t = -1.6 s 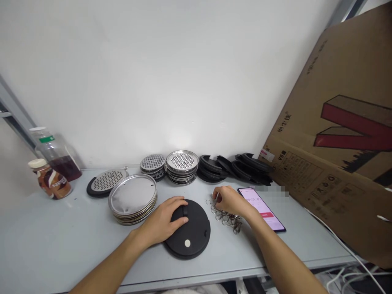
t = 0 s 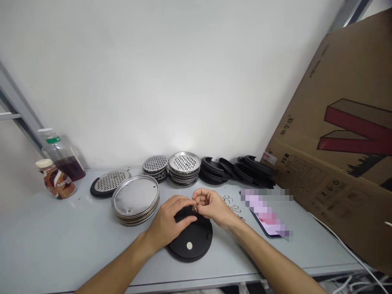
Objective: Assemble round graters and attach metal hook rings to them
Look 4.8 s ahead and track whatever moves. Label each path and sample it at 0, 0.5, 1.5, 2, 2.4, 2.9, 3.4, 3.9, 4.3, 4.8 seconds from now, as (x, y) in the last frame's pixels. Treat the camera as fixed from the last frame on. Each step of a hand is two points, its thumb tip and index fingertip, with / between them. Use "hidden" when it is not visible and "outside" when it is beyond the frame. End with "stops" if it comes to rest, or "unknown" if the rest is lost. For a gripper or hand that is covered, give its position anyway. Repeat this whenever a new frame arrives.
small metal hook clasp: (195, 207) (186, 203) (183, 202) (185, 207) (188, 206) (189, 209) (186, 205) (183, 203) (185, 205) (189, 207)
small metal wire ring: hidden (216, 199) (205, 200) (189, 207) (191, 206) (191, 209) (192, 207) (192, 203) (191, 204) (192, 207)
left hand: (195, 216)/(197, 205) (186, 207)/(190, 200) (184, 207)/(186, 199) (186, 210)/(192, 203) (187, 208)/(192, 204) (187, 209)/(193, 208) (185, 206)/(187, 206) (183, 205)/(186, 200) (184, 204)/(184, 204) (187, 207)/(192, 206)
right hand: (196, 210)/(193, 200) (219, 201)/(217, 202) (207, 203)/(207, 203) (189, 206)/(189, 207) (189, 209)/(190, 205) (192, 208)/(190, 212) (193, 209)/(191, 214) (194, 203)/(192, 208) (193, 204)/(190, 207) (192, 207)/(190, 212)

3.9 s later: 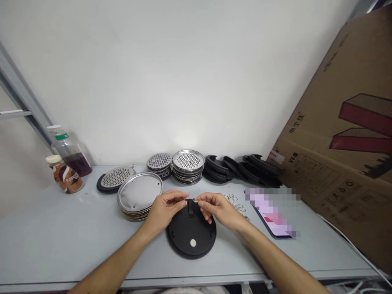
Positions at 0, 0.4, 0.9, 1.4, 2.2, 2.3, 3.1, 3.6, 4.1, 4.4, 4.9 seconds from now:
small metal hook clasp: (187, 200) (188, 203) (192, 205) (193, 207) (193, 206) (193, 206) (191, 206) (191, 202) (192, 197) (196, 199) (191, 197)
left hand: (186, 202)/(189, 198) (188, 201)/(188, 201) (191, 205)/(196, 204) (192, 209)/(197, 205) (193, 209)/(198, 206) (193, 209)/(198, 206) (189, 206)/(193, 204) (191, 201)/(191, 207) (190, 198)/(192, 199) (192, 198)/(194, 199) (187, 198)/(191, 198)
right hand: (197, 201)/(195, 205) (197, 201)/(194, 205) (196, 205)/(194, 210) (196, 206)/(193, 211) (195, 206)/(196, 216) (195, 206)/(197, 217) (195, 206)/(195, 215) (192, 207)/(192, 208) (197, 200)/(197, 199) (195, 203)/(192, 192) (197, 199)/(191, 199)

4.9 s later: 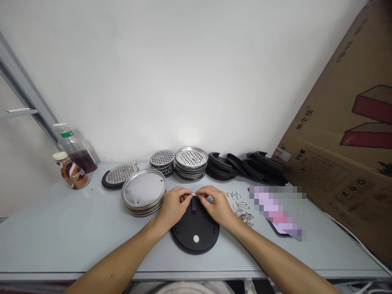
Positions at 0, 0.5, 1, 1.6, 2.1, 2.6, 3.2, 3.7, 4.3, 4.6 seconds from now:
round grater with black plastic back: (195, 225) (193, 236) stops
small metal hook clasp: (194, 194) (192, 201) (192, 201) (191, 201) (191, 202) (191, 203) (192, 203) stops
small metal wire ring: (194, 194) (192, 201) stops
left hand: (190, 195)/(194, 194) (188, 203)/(194, 201) (187, 202)/(193, 202) (186, 203)/(193, 202) (185, 204)/(192, 205) (186, 204)/(192, 207) (185, 205)/(190, 208) (187, 205)/(194, 208) (188, 206)/(195, 207) (188, 205)/(196, 205)
right hand: (200, 196)/(194, 196) (198, 204)/(193, 203) (199, 204)/(191, 204) (199, 205)/(189, 203) (199, 206)/(189, 206) (198, 206)/(191, 210) (199, 207)/(194, 212) (200, 208)/(194, 212) (202, 206)/(196, 209) (203, 206)/(198, 209)

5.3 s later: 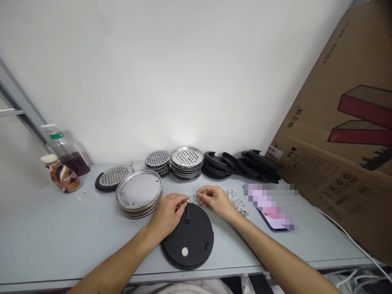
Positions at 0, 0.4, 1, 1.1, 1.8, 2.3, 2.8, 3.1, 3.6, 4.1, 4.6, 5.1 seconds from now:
round grater with black plastic back: (188, 236) (188, 236) (188, 236) (188, 237) (194, 250) (112, 197) (81, 199) (75, 216) (81, 218) (86, 220) stops
small metal hook clasp: (198, 197) (195, 198) (193, 200) (193, 201) (196, 208) hidden hidden hidden hidden hidden hidden hidden
small metal wire ring: (189, 203) (188, 202) (191, 207) (192, 207) (195, 212) hidden hidden hidden hidden hidden hidden hidden
left hand: (184, 203)/(191, 200) (184, 204)/(191, 201) (191, 212)/(196, 204) (196, 233)/(199, 208) (196, 272)/(213, 252) (85, 180)/(88, 172) (62, 202)/(61, 188) (55, 223)/(56, 206) unknown
right hand: (197, 194)/(197, 195) (197, 195)/(195, 198) (196, 200)/(190, 198) (198, 200)/(189, 197) (199, 207)/(194, 207) (197, 215)/(190, 209) (194, 213)/(190, 209) (193, 214)/(190, 210) (194, 214)/(189, 210) (194, 215)/(189, 211) (191, 217)/(188, 195) (192, 226)/(189, 196)

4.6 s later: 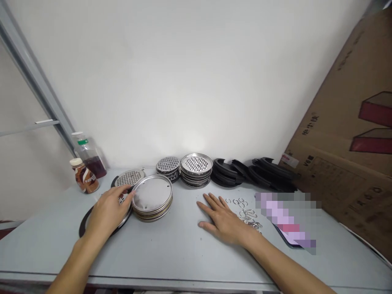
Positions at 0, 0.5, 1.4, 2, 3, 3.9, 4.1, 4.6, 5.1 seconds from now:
plain silver round metal plate: (151, 194) (152, 193) (182, 185) (204, 226) (200, 227) stops
perforated metal grater disc: (168, 164) (168, 164) (168, 164) (168, 164) (168, 164) (168, 164) (169, 164) (170, 163) (190, 192)
left hand: (131, 192)/(129, 188) (135, 186)/(135, 187) (165, 173)/(167, 173) (182, 196)/(183, 193) (200, 228)/(206, 220) (181, 173)/(178, 163) (175, 169)/(168, 162) (175, 168)/(169, 161) (191, 202)/(190, 185)
right hand: (201, 225)/(198, 202) (202, 234)/(198, 203) (217, 207)/(207, 194) (214, 205)/(210, 211) (218, 201)/(212, 199) (215, 205)/(208, 205) (215, 205)/(208, 204) (209, 213)/(206, 203) (214, 207)/(208, 196)

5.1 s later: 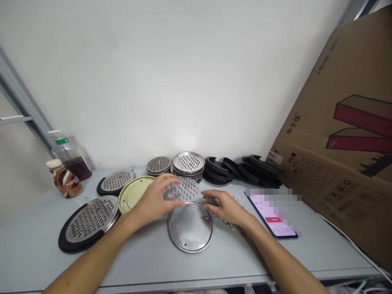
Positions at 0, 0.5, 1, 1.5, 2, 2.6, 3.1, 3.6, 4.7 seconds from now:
perforated metal grater disc: (182, 192) (194, 224) (193, 224) stops
left hand: (183, 201)/(181, 184) (190, 250)/(194, 206) (187, 248)/(194, 202) (186, 249)/(191, 199) (186, 249)/(194, 206) (188, 247)/(192, 214) (188, 236)/(191, 215) (185, 229)/(190, 217) (187, 231)/(192, 217)
right hand: (206, 205)/(200, 194) (206, 233)/(194, 205) (209, 237)/(194, 208) (207, 238)/(193, 208) (204, 241)/(191, 207) (215, 196)/(206, 188) (206, 210)/(200, 207) (210, 212)/(199, 206) (207, 209)/(201, 210)

